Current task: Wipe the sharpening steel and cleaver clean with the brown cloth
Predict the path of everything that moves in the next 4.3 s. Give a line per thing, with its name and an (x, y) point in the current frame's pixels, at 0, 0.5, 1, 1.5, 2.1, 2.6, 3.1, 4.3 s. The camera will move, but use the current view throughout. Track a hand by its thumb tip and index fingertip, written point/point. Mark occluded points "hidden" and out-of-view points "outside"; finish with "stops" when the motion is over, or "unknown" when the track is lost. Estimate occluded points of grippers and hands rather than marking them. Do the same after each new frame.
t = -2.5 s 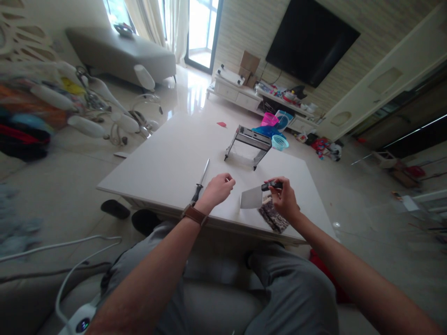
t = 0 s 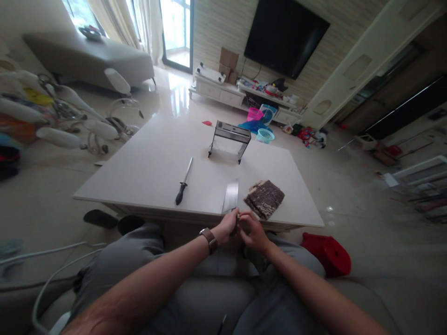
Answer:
steel cleaver with dark handle: (231, 200) (220, 189) (239, 170) (236, 164) (239, 163) (236, 161) (233, 162) (238, 165)
brown knitted cloth: (264, 199) (264, 199) (259, 187) (254, 172) (253, 170) (262, 167) (256, 167) (243, 175)
left hand: (237, 208)/(240, 218) (230, 197)/(226, 201) (232, 193)/(225, 198) (230, 189)/(220, 191) (229, 191)/(218, 192) (230, 190)/(219, 193) (230, 187)/(221, 191) (231, 194)/(224, 198)
right hand: (242, 225)/(239, 221) (271, 194)/(272, 198) unknown

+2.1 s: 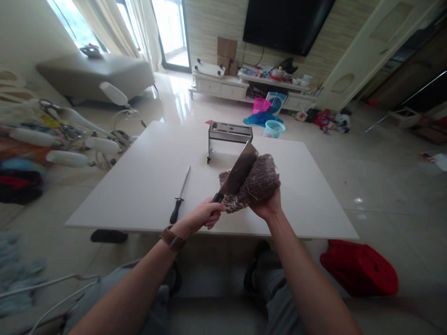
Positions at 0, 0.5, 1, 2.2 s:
brown knitted cloth: (256, 181) (267, 178) (260, 179) (246, 186)
left hand: (227, 210)/(214, 213) (228, 209)/(214, 215) (229, 205)/(216, 212) (231, 213)/(222, 219)
right hand: (274, 173)/(253, 171) (280, 173)/(259, 167) (268, 170)/(257, 166) (240, 189)/(240, 185)

